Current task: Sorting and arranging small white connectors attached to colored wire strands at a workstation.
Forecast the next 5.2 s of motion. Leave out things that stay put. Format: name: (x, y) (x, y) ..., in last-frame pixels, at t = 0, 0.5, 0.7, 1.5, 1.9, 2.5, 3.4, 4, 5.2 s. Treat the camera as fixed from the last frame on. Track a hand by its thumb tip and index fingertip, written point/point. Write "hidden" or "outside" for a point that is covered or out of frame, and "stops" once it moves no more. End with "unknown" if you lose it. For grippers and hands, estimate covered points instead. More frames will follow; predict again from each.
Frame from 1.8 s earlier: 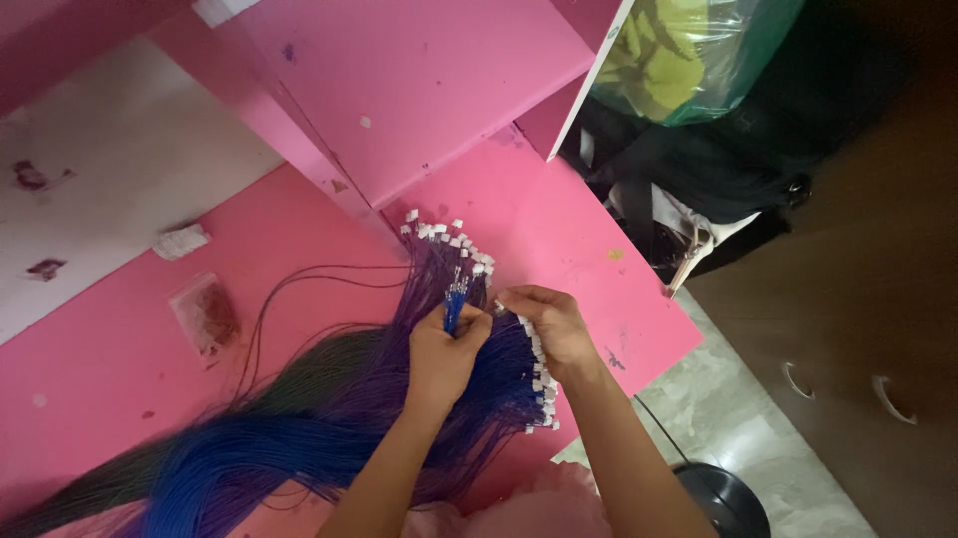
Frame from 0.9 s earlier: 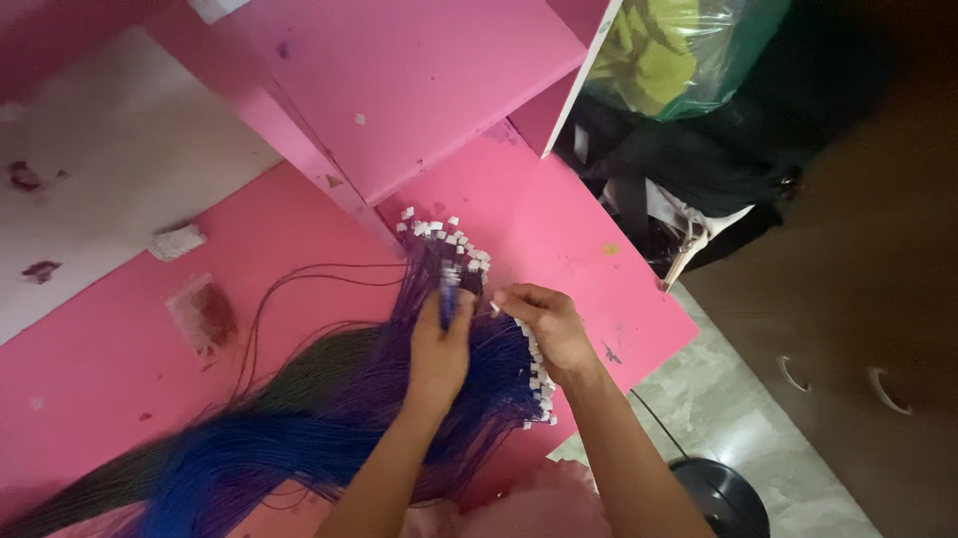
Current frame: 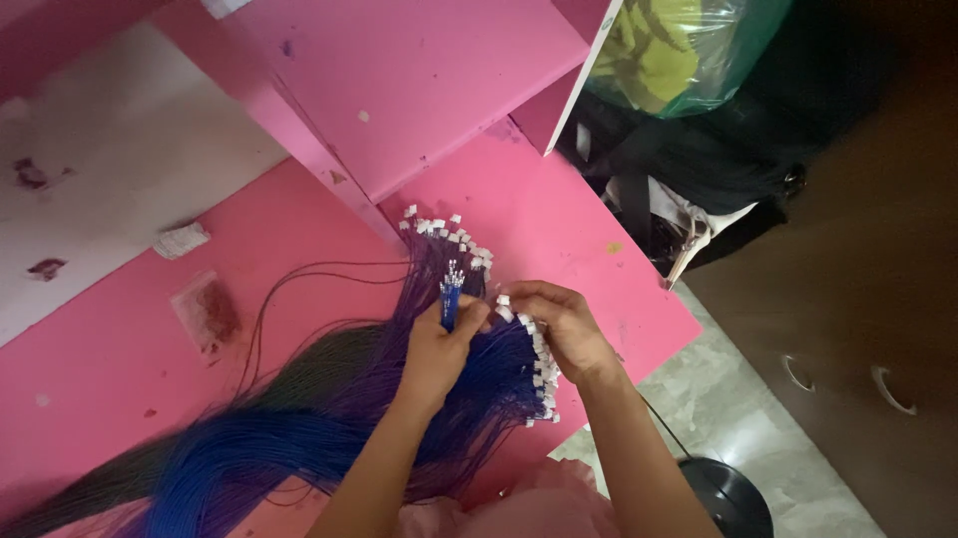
bundle of blue wires with metal tips: (451, 305) (451, 311) (455, 312) (469, 322) (470, 321) (468, 318) (389, 286) (435, 291) (448, 293)
left hand: (480, 304)/(484, 317) (488, 318)/(489, 320) (489, 322)/(488, 327) (492, 322)/(489, 324) (491, 323)/(488, 325) (491, 323)/(490, 329) (403, 278)/(422, 291) (467, 297)/(465, 301) (472, 304)/(476, 309)
right hand: (520, 302)/(508, 292) (512, 303)/(501, 295) (513, 302)/(500, 295) (516, 299)/(506, 289) (515, 300)/(505, 291) (511, 298)/(500, 291) (480, 283)/(486, 246) (491, 287)/(483, 275) (495, 288)/(482, 282)

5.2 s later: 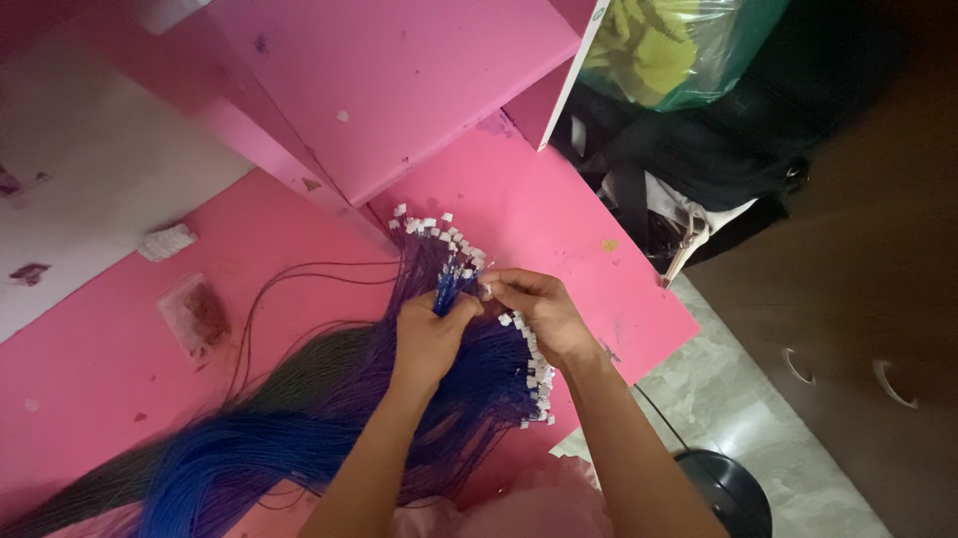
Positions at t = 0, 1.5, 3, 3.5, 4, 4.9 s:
bundle of blue wires with metal tips: (446, 293) (438, 304) (443, 301) (393, 292) (378, 278) (416, 280)
left hand: (470, 303)/(474, 308) (474, 305)/(472, 313) (480, 307)/(482, 312) (419, 283)/(442, 296) (408, 270)/(422, 291) (456, 283)/(455, 282)
right hand: (493, 287)/(480, 281) (498, 288)/(489, 283) (499, 288)/(488, 286) (486, 269)/(483, 261) (483, 278)/(492, 294) (485, 277)/(489, 266)

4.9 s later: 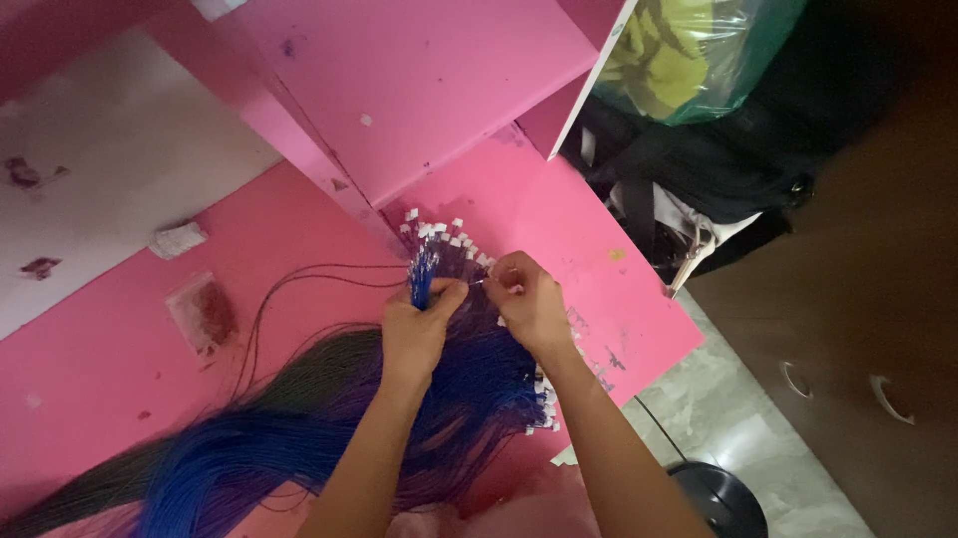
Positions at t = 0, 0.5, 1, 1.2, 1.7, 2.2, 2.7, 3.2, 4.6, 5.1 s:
bundle of blue wires with metal tips: (421, 284) (436, 292) (448, 299) (445, 298) (449, 305) (399, 288) (432, 291) (447, 295) (458, 300) (412, 290)
left hand: (461, 288)/(460, 287) (471, 296)/(470, 297) (476, 304)/(464, 307) (475, 304)/(463, 307) (475, 303)/(466, 309) (410, 279)/(420, 281) (463, 292)/(465, 292) (475, 298)/(469, 297) (488, 301)/(478, 305) (431, 284)/(445, 285)
right hand: (489, 283)/(493, 272) (498, 290)/(489, 287) (499, 284)/(489, 294) (500, 285)/(491, 297) (497, 291)/(491, 303) (486, 268)/(484, 265) (494, 285)/(491, 272) stops

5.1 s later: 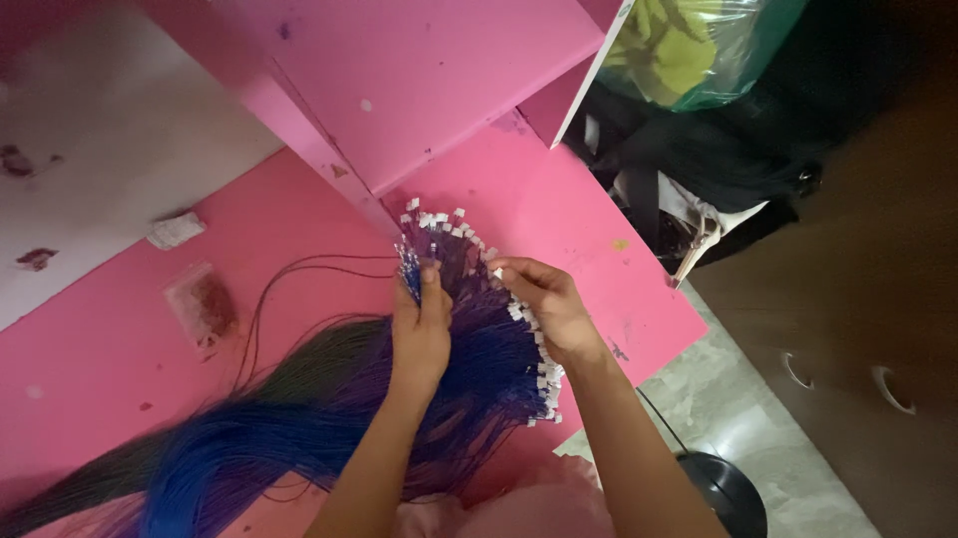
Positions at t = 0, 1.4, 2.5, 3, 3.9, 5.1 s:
bundle of blue wires with metal tips: (412, 279) (447, 287) (460, 288) (450, 289) stops
left hand: (431, 273)/(445, 274) (475, 296)/(474, 297) (484, 292)/(480, 293) (481, 289)/(479, 295) (479, 291)/(474, 292) (472, 277)/(478, 283)
right hand: (503, 274)/(491, 267) (510, 283)/(498, 272) (507, 276)/(498, 269) (511, 277)/(499, 270) (507, 280)/(496, 272) (515, 294)/(504, 271)

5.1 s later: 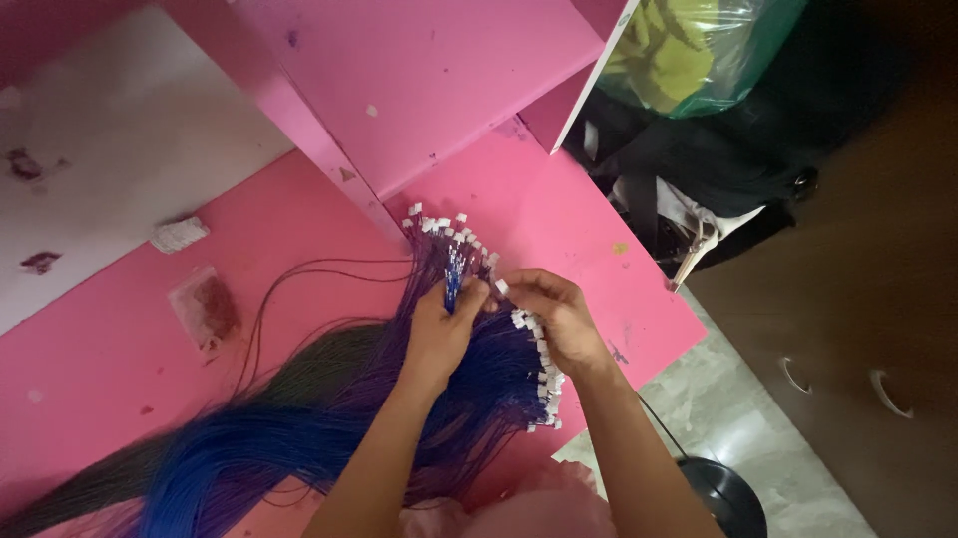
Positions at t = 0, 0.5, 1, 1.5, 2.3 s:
bundle of blue wires with metal tips: (452, 288) (455, 288) (452, 289) (459, 296) (470, 304)
left hand: (475, 279)/(481, 284) (485, 291)/(487, 296) (487, 298)/(488, 301) (492, 310)/(487, 311) (492, 304)/(476, 307)

